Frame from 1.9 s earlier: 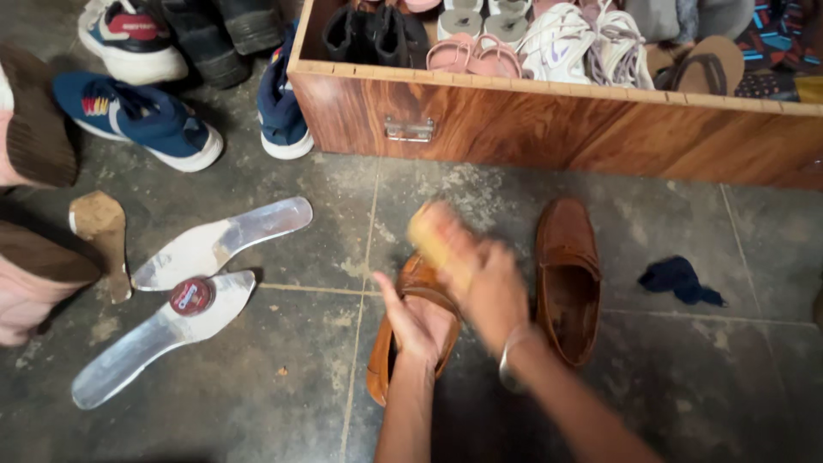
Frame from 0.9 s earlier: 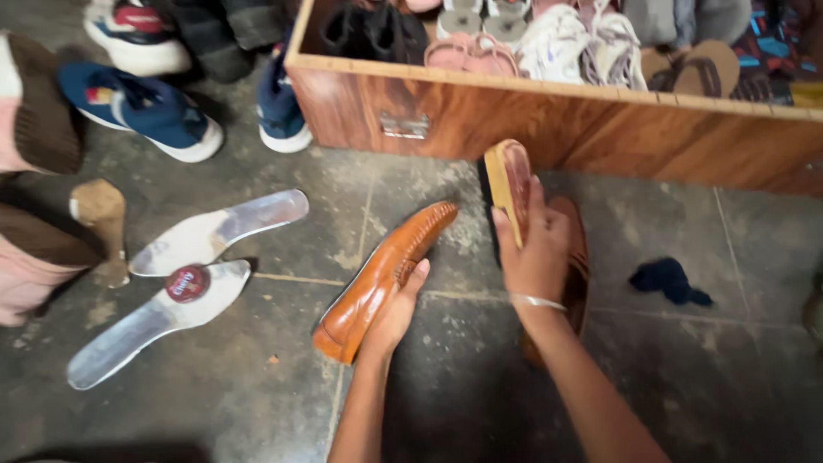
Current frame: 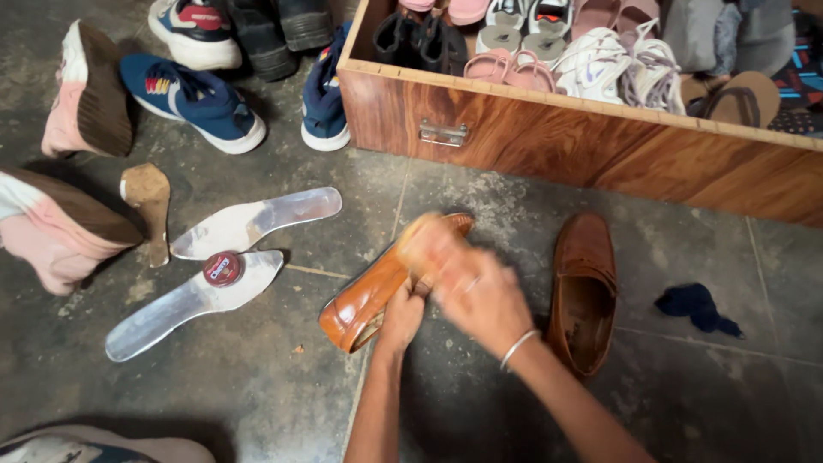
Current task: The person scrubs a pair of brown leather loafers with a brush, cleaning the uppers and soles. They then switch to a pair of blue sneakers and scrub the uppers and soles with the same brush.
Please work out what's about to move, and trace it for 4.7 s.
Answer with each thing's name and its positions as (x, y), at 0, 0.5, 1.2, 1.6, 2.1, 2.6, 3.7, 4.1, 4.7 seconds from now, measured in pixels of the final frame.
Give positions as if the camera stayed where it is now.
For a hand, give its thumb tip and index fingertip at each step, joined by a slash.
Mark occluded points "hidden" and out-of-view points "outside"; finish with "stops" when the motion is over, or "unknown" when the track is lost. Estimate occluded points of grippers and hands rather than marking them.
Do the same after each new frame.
wooden shoe brush: (440, 258) (363, 320) (440, 229) (436, 296) (495, 262) (445, 284) (483, 281) (404, 258) (474, 222)
brown leather loafer: (388, 283) (403, 274) (378, 269) (384, 283) (387, 281) (387, 282) (361, 274) (358, 278) (375, 283)
left hand: (430, 276)/(426, 263) (432, 276)/(430, 260) (417, 263)/(418, 266) (393, 255)/(407, 262) (394, 265)/(407, 262) (393, 260)/(408, 258) (367, 261)/(350, 247) (355, 248)/(355, 246) (380, 279)/(377, 268)
right hand: (444, 291)/(446, 241) (391, 333)/(366, 301) (436, 265)/(438, 223) (451, 302)/(457, 264) (472, 282)/(485, 263) (462, 287)/(478, 254) (466, 303)/(505, 256) (403, 292)/(412, 238) (452, 244)/(492, 207)

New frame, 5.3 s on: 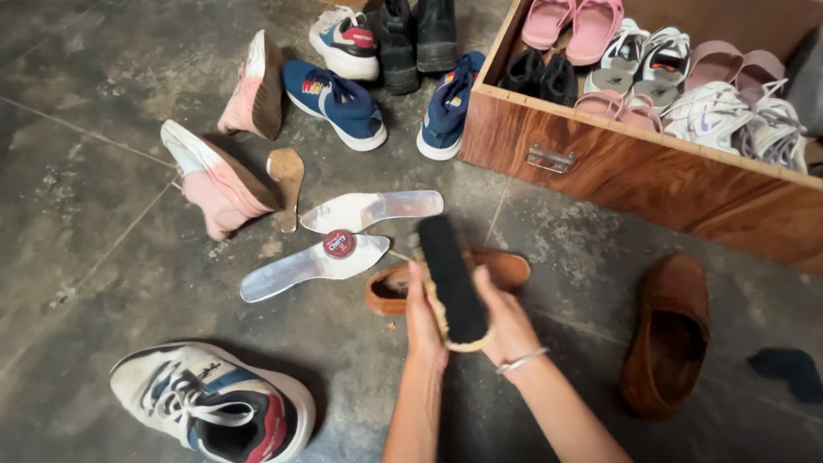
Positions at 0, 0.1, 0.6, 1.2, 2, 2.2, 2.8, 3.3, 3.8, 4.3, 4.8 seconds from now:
wooden shoe brush: (453, 283) (434, 289) (368, 290) (443, 275) (399, 251) (451, 281) (392, 262) (373, 258) (406, 208) (429, 288) (448, 260)
brown leather loafer: (447, 280) (447, 280) (455, 276) (458, 276) (452, 280) (445, 279) (442, 283) (446, 237) (453, 240) (470, 257) (479, 258)
left hand: (410, 264)/(439, 245) (396, 268)/(442, 246) (354, 275)/(352, 256) (465, 289)/(426, 241) (430, 270)/(403, 228) (449, 291)/(430, 238) (402, 272)/(374, 228) (371, 251)/(344, 209) (420, 229)/(390, 158) (436, 297)/(410, 251) (457, 275)/(435, 227)
right hand: (483, 273)/(454, 279) (459, 273)/(443, 279) (463, 306)/(456, 297) (474, 303)/(489, 249) (473, 324)/(478, 273) (473, 324)/(477, 278) (433, 278)/(451, 240) (442, 251)/(430, 212) (441, 258)/(436, 249) (483, 318)/(473, 312) (475, 329)/(473, 315)

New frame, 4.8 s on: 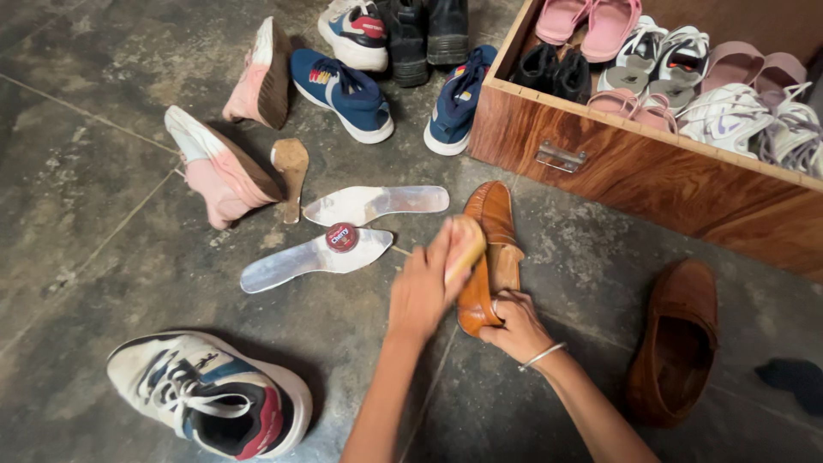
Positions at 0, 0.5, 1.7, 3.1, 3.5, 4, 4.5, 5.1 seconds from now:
wooden shoe brush: (457, 258) (443, 279) (506, 234) (751, 255) (746, 264) (709, 282) (664, 274) (659, 281)
brown leather loafer: (489, 257) (483, 256) (484, 259) (481, 280) stops
brown leather loafer: (674, 342) (674, 342) (674, 342) (674, 342) (674, 342) (609, 312) (583, 307) (586, 303)
left hand: (466, 274)/(444, 224) (451, 282)/(427, 239) (475, 319)/(483, 262) (522, 322)/(540, 292) (617, 326)/(598, 305) (545, 312)/(554, 282) (524, 304)/(528, 278) (524, 305)/(529, 280)
right hand: (481, 330)/(480, 315) (458, 331)/(469, 323) (510, 254)/(505, 211) (739, 290)/(747, 232) (738, 277)/(770, 227) (689, 308)/(721, 264) (652, 309)/(683, 264) (640, 297)/(654, 285)

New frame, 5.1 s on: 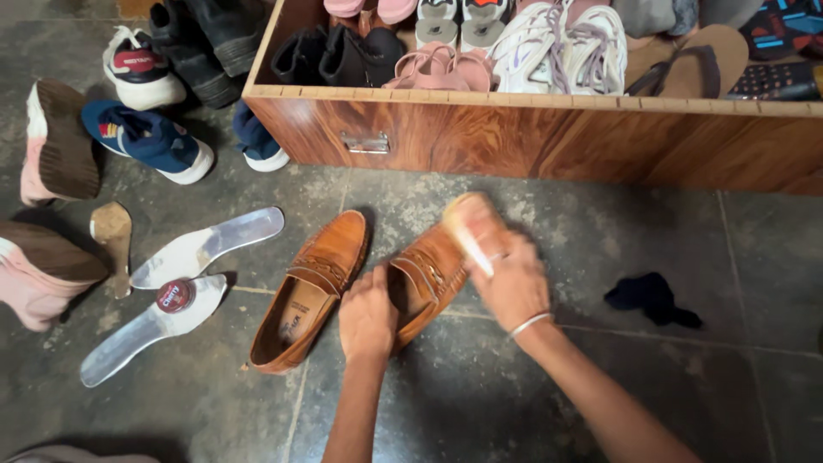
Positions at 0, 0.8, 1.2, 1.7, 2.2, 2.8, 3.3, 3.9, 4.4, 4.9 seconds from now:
wooden shoe brush: (481, 239) (509, 235) (510, 221) (487, 263) (466, 288) (542, 251) (453, 255) (544, 237) (538, 235) (481, 242)
brown leather loafer: (419, 283) (425, 289) (436, 302) (431, 310) (433, 305) (439, 298) (421, 302) (446, 311) (445, 302) (439, 300)
left hand: (380, 298)/(381, 270) (385, 301)/(385, 271) (405, 312)/(403, 277) (403, 310)/(405, 275) (393, 302)/(398, 273) (448, 320)/(432, 314) (411, 302)/(408, 309) (468, 340)/(439, 328) (454, 333)/(454, 323) (411, 290)/(400, 274)
right hand: (464, 263)/(482, 243) (500, 269)/(509, 223) (489, 256)/(513, 206) (493, 301)/(498, 244) (484, 305)/(491, 251) (529, 251)/(570, 211) (460, 287)/(463, 239) (525, 257)/(552, 202) (522, 266)/(545, 211) (484, 276)/(492, 216)

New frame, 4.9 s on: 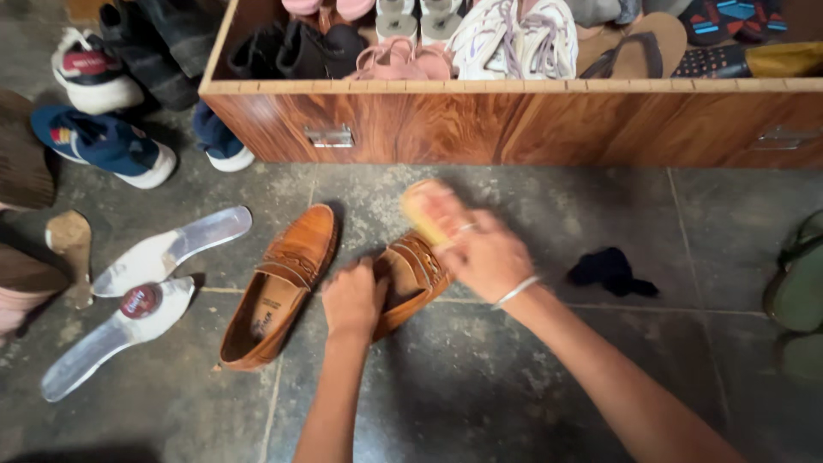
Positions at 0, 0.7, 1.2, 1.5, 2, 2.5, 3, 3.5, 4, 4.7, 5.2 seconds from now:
wooden shoe brush: (442, 223) (437, 228) (514, 196) (475, 199) (494, 178) (407, 263) (466, 229) (520, 223) (468, 227) (545, 206) (501, 219)
brown leather loafer: (404, 280) (407, 253) (418, 254) (414, 250) (413, 250) (405, 250) (433, 259) (455, 255) (439, 252) (446, 248) (391, 233)
left hand: (380, 276)/(369, 261) (399, 286)/(397, 246) (399, 299)/(404, 253) (396, 296)/(397, 247) (393, 298)/(395, 249) (398, 302)/(389, 262) (419, 279)/(441, 241) (450, 250)/(463, 221) (452, 288)/(424, 237) (453, 284)/(430, 231) (459, 231)/(433, 214)
right hand: (447, 255)/(451, 196) (435, 264)/(442, 209) (499, 208)/(523, 170) (460, 231)/(481, 181) (472, 207)/(494, 161) (423, 292)/(405, 234) (460, 235)/(480, 183) (508, 227)/(545, 180) (478, 254)/(491, 217) (527, 214)/(559, 174) (496, 225)/(504, 168)

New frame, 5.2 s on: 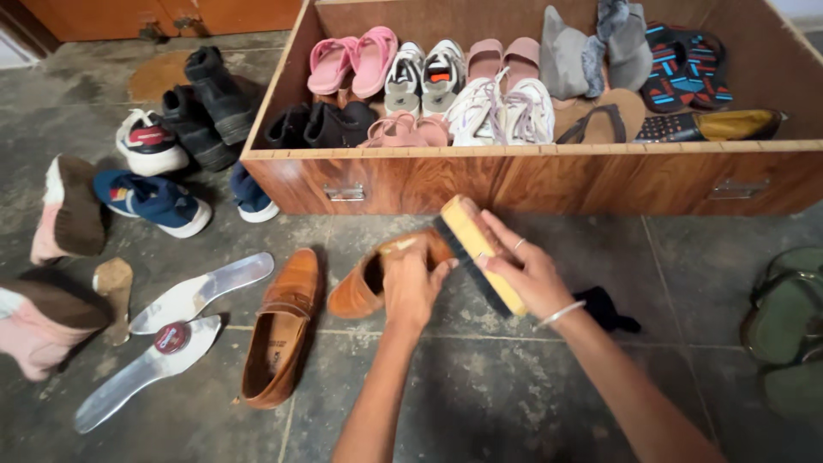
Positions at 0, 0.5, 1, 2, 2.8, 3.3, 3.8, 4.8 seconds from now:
wooden shoe brush: (485, 257) (471, 224) (409, 303) (397, 262) (433, 299) (404, 301) (469, 265) (514, 264)
brown leather loafer: (390, 273) (424, 266) (408, 283) (383, 278) (370, 270) (406, 296) (407, 318) (403, 320)
left hand: (451, 269)/(427, 255) (422, 266)/(426, 259) (388, 319)/(386, 310) (373, 314)/(383, 311) (391, 280)/(364, 280) (376, 293)/(400, 291) (381, 315)/(405, 317) (363, 319)/(389, 324)
right hand: (481, 262)/(486, 214) (471, 231)/(482, 175) (411, 330)/(415, 268) (409, 290)/(402, 241) (431, 302)/(442, 258) (407, 329)/(413, 268) (460, 288)/(484, 239) (497, 279)/(520, 240)

